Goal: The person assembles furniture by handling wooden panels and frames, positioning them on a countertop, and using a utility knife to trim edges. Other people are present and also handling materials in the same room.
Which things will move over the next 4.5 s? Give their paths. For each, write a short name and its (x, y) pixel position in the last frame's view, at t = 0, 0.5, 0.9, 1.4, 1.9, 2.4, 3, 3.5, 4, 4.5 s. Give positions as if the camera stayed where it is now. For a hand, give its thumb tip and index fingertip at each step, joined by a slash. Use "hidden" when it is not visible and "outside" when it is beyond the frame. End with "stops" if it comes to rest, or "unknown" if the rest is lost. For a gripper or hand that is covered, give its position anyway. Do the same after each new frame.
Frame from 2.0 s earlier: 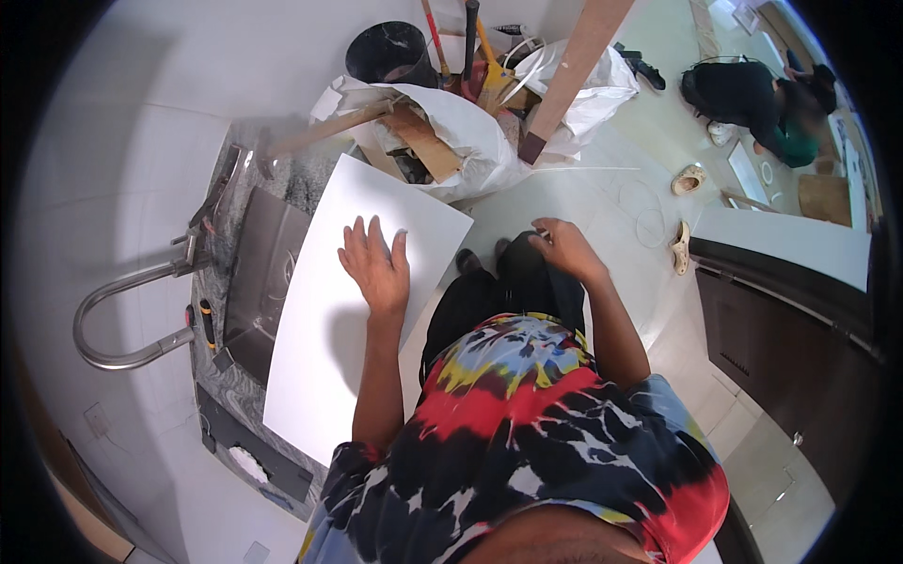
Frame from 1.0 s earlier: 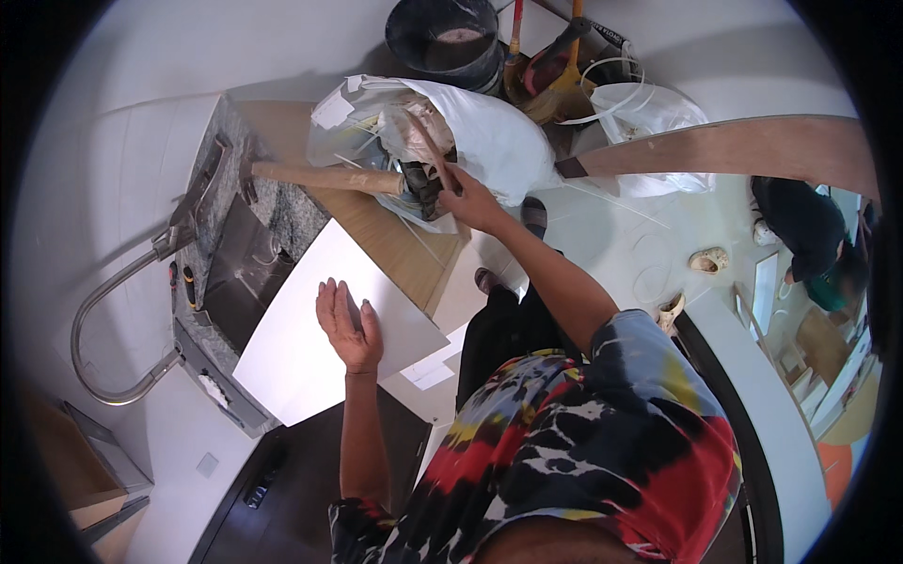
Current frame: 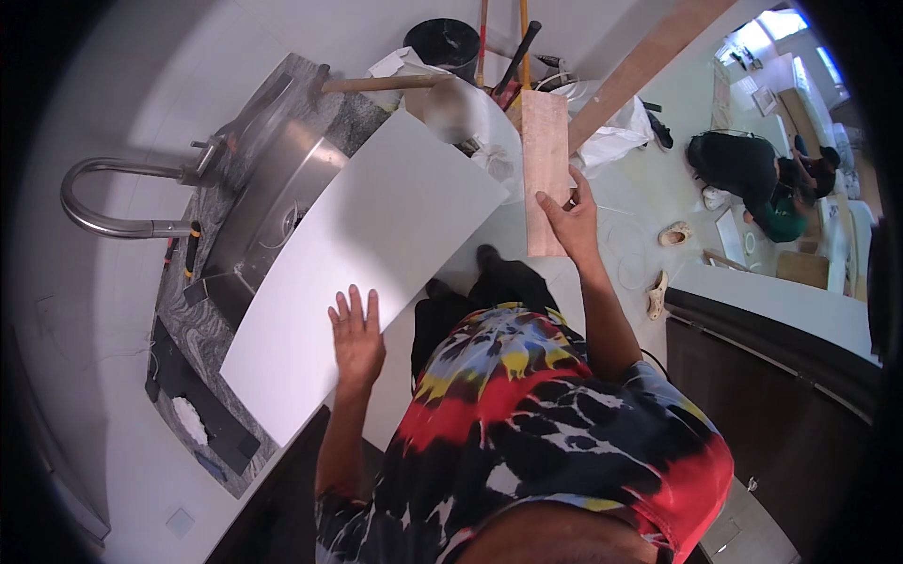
white laminated panel: (350, 261) (277, 227) (273, 216) (262, 212) (306, 279) (321, 263) (329, 265) (329, 264) (320, 292) (322, 281)
short plywood offcut: (546, 172) (536, 182) (505, 206) (435, 202) (400, 154) (405, 159) (435, 225) stops
left hand: (368, 327)/(370, 291) (248, 265)/(228, 269) (234, 249)/(206, 280) (138, 291)/(150, 308) (236, 260)/(228, 286) (253, 234)/(239, 265) (269, 243)/(255, 271) (276, 242)/(264, 254) (354, 260)/(324, 246) (351, 259)/(336, 235)
right hand: (539, 194)/(566, 167) (546, 206)/(511, 191) (508, 212)/(487, 200) (431, 174)/(431, 152) (450, 201)/(455, 175) (436, 236)/(460, 192) (441, 240)/(454, 203) (441, 243)/(454, 205) (313, 248)/(306, 237) (205, 243)/(200, 236)

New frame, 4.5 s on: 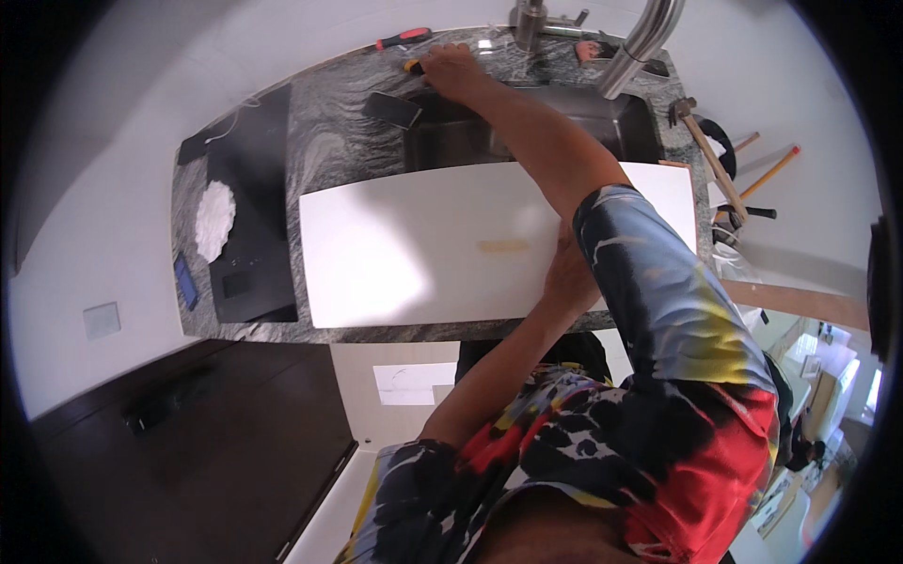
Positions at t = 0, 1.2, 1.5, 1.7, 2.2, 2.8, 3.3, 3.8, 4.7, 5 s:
yellow and black utility knife: (418, 65) (678, 200) (679, 189) (676, 191) (677, 198) (670, 324) (699, 236) (666, 180) (672, 316) (669, 324)
left hand: (621, 265)/(612, 228) (661, 219)/(653, 189) (660, 219)/(660, 189) (658, 217)/(658, 187) (663, 215)/(657, 184) (662, 208)/(657, 178) (665, 212)/(660, 181) (664, 219)/(659, 186) (662, 213)/(654, 182) (661, 210)/(654, 179)
right hand: (428, 75)/(427, 64) (671, 218)/(679, 216) (673, 208)/(681, 207) (672, 209)/(678, 207) (672, 215)/(675, 213) (669, 337)/(672, 340) (696, 246)/(697, 248) (660, 207)/(665, 201) (671, 322)/(674, 326) (667, 337)/(670, 341)

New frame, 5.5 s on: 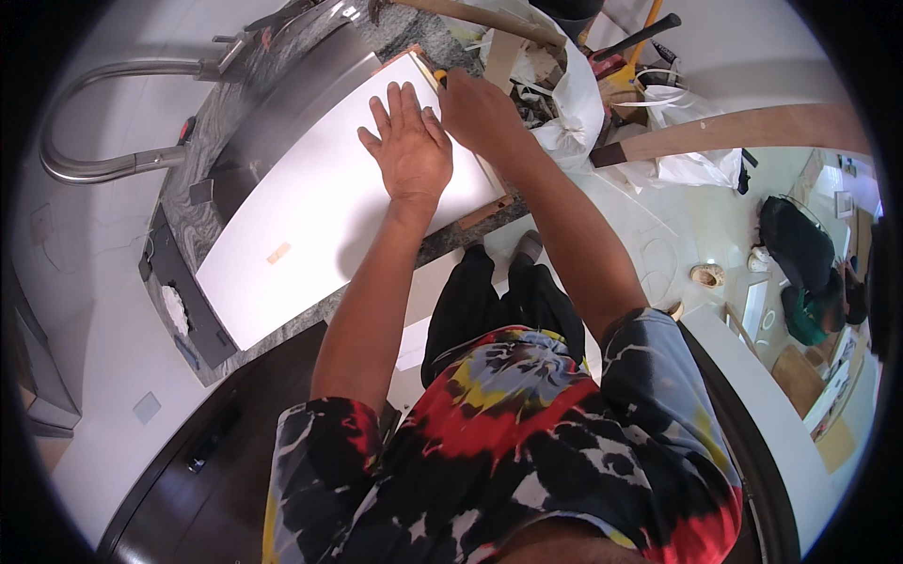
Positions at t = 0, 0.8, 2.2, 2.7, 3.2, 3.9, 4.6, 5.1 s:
yellow and black utility knife: (440, 76) (448, 101) (429, 69) (445, 91) (513, 217) (473, 99) (431, 67) (523, 221)
right hand: (438, 105)/(457, 96) (448, 129)/(463, 126) (432, 106)/(446, 94) (445, 118)/(459, 119) (525, 236)/(527, 228) (472, 114)/(485, 117) (443, 99)/(453, 96) (532, 246)/(536, 240)

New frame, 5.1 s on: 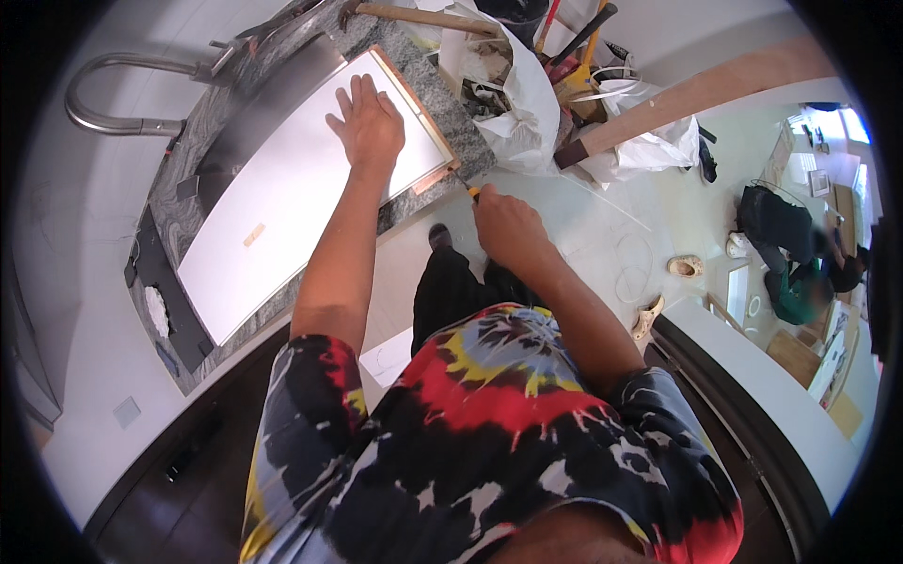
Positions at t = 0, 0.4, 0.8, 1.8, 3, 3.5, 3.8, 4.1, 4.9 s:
yellow and black utility knife: (476, 193) (512, 142) (472, 131) (439, 107) (479, 121) (474, 159) (448, 116) (396, 74) (377, 69)
left hand: (383, 98)/(364, 79) (372, 90)/(354, 75) (340, 76)/(327, 102) (333, 83)/(320, 118) (331, 78)/(320, 105) (336, 85)/(321, 83) (366, 109)/(347, 94) (367, 113)/(349, 95) (369, 115)/(355, 94)
right hand: (486, 216)/(490, 211) (489, 139)/(500, 147) (454, 134)/(466, 132) (411, 120)/(433, 119) (468, 121)/(476, 127) (454, 164)/(477, 155) (435, 126)/(449, 127) (397, 85)/(407, 85) (385, 82)/(388, 75)

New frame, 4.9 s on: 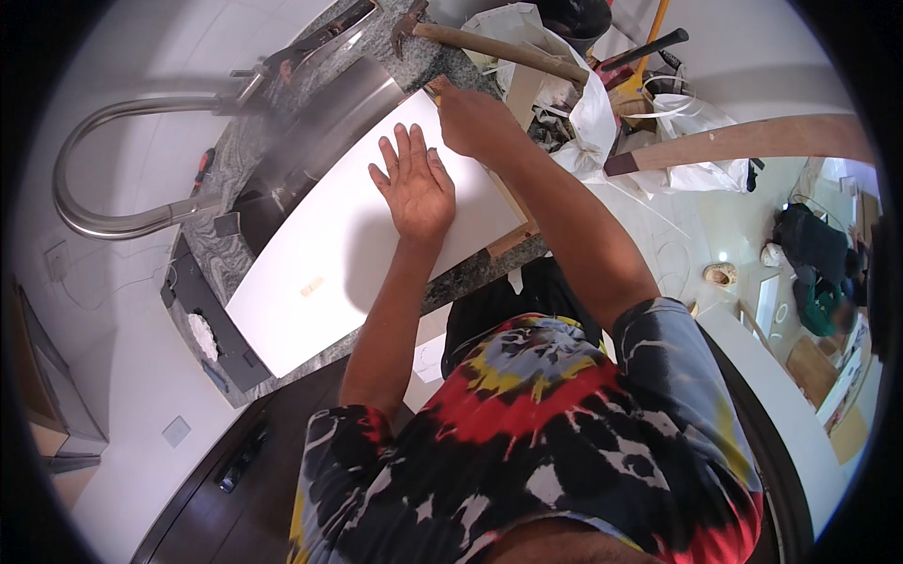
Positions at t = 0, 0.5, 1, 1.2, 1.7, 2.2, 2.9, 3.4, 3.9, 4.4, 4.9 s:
yellow and black utility knife: (437, 100) (444, 102) (438, 101) (436, 104) (445, 118) (527, 229) (546, 259) (523, 214) (528, 233) (556, 190) (520, 149)
right hand: (448, 117)/(450, 106) (451, 114)/(457, 113) (447, 118)/(452, 114) (443, 120)/(450, 114) (454, 132)/(461, 132) (538, 245)/(538, 233) (546, 265)/(550, 262) (518, 217)/(529, 218) (532, 239)/(537, 235) (533, 189)/(551, 177) (499, 148)/(511, 144)

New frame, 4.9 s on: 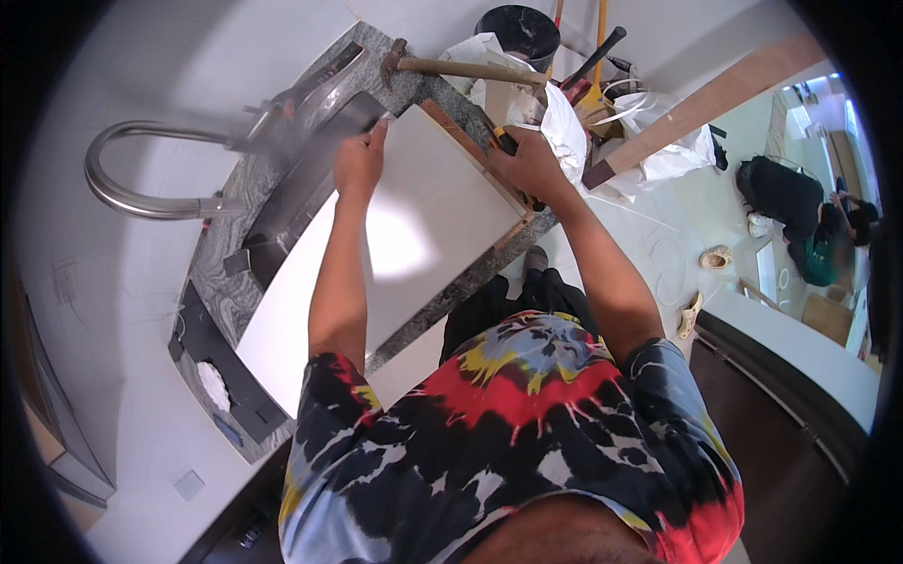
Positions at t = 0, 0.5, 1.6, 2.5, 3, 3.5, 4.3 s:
white laminated panel: (384, 254) (392, 260) (381, 276) (383, 288) (360, 287) (345, 258) (396, 237)
yellow and black utility knife: (505, 142) (478, 129) (556, 50) (340, 41) stops
metal hand plane: (317, 78) (317, 78) (317, 78) (320, 83) (322, 77) (419, 43) (662, 173)
left hand: (385, 121)/(377, 148) (392, 118)/(382, 154) (460, 284)/(418, 242) (475, 301)/(456, 265) (407, 326)/(407, 276) (379, 250)/(350, 243) (458, 171)/(395, 200)
right hand: (488, 151)/(497, 149) (456, 145)/(466, 135) (527, 51)/(543, 43) (350, 92)/(330, 73) (348, 89)/(330, 67) (442, 67)/(445, 40) (654, 183)/(630, 168)

